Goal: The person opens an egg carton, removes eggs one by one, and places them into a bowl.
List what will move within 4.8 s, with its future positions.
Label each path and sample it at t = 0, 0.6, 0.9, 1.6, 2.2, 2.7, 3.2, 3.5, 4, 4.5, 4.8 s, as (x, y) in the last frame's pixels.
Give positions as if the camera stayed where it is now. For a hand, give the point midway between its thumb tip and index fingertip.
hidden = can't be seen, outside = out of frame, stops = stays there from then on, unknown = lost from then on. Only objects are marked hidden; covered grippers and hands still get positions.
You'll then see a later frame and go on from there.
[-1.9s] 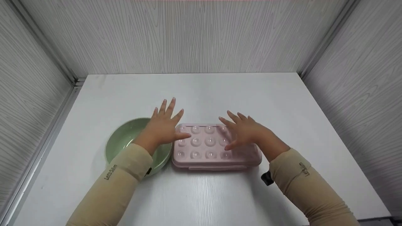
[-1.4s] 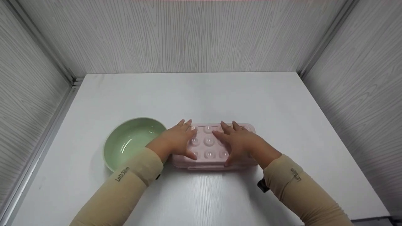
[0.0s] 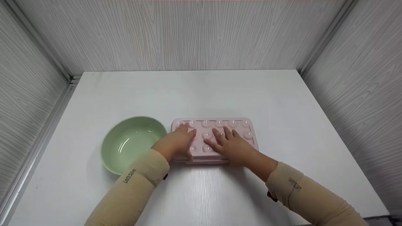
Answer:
left hand: (192, 141) (190, 138) (190, 133) (195, 140) (201, 141) (201, 141) (201, 143) (201, 143) (204, 141) (205, 149) (205, 148)

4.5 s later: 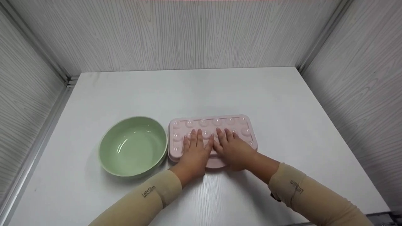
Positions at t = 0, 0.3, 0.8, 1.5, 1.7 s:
left hand: (204, 148) (204, 147) (205, 149) (184, 122) (177, 114)
right hand: (216, 148) (216, 148) (216, 149) (229, 121) (235, 114)

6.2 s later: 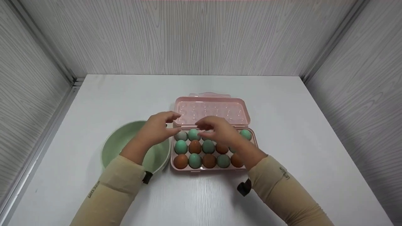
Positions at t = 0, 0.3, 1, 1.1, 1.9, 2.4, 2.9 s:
brown egg: (181, 161) (181, 161) (181, 161) (181, 161) (180, 160) (186, 139) (188, 122)
right hand: (193, 128) (186, 142) (182, 157) (181, 158) (177, 156) (183, 136) (184, 120)

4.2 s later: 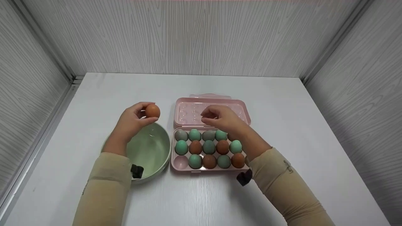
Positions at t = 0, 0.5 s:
brown egg: (153, 112) (150, 127)
left hand: (154, 109) (152, 126)

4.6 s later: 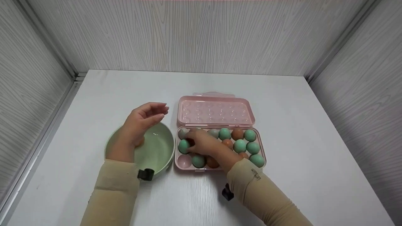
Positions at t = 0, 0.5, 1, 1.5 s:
mint green egg: (184, 146) (184, 147) (187, 142) (193, 124)
left hand: (163, 107) (176, 118) (176, 120) (181, 119)
right hand: (180, 142) (180, 142) (182, 138) (189, 121)

